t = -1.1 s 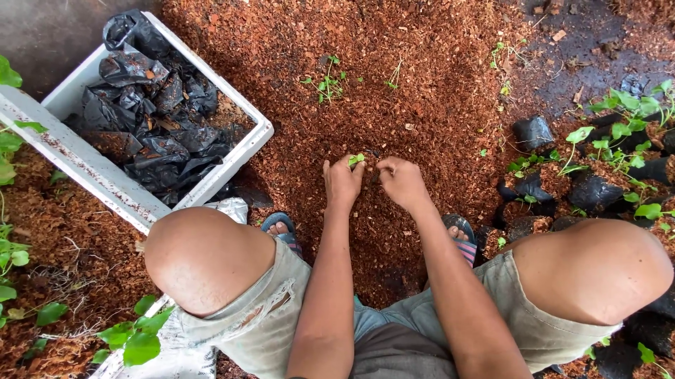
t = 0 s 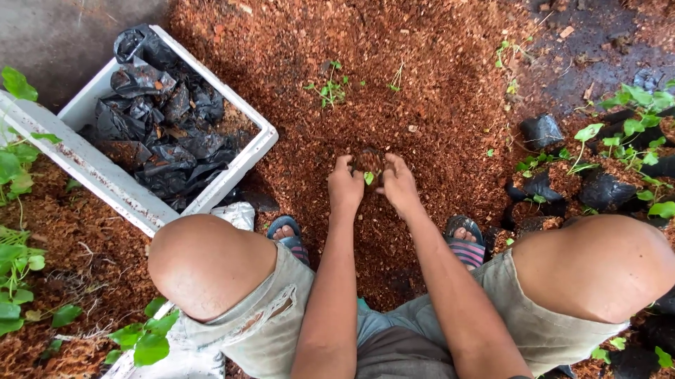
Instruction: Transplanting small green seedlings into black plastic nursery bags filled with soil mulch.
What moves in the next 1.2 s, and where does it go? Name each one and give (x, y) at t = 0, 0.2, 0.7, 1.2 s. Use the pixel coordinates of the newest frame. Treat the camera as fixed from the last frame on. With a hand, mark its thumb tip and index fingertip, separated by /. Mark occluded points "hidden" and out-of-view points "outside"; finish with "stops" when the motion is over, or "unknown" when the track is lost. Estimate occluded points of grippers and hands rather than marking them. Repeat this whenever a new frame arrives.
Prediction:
right hand: (386, 171)/(386, 157) (387, 184)/(388, 178) (385, 186)/(384, 180) (375, 178)/(376, 170)

